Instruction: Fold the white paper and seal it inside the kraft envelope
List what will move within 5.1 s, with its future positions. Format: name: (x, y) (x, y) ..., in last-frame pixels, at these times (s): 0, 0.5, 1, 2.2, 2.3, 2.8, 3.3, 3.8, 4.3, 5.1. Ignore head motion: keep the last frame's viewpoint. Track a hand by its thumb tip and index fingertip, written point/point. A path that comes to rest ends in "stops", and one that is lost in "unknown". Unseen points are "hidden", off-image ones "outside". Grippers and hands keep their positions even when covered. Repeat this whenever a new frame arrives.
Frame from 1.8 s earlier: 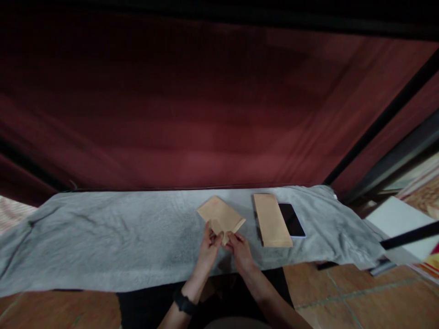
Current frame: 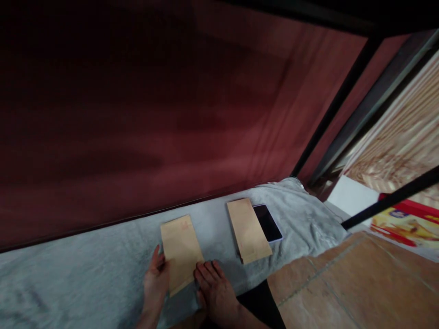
kraft paper envelope: (182, 253) (192, 251) (192, 249) (191, 250) (192, 248) (192, 248) (191, 247) (204, 239) (206, 245) (201, 242)
right hand: (197, 296)/(194, 272) (204, 297)/(198, 276) (202, 299)/(199, 275) (199, 241)/(197, 229) (201, 246)/(198, 236) (208, 296)/(202, 279) (205, 273)/(203, 256) (210, 264)/(208, 270) unknown

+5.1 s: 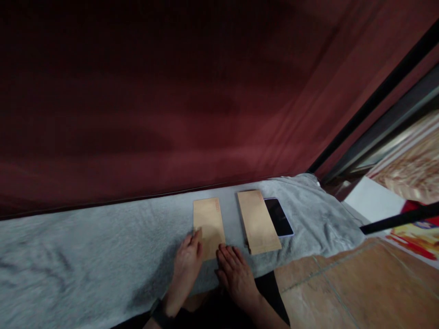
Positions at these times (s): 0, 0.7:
left hand: (201, 243)/(202, 229) (220, 232)/(223, 218)

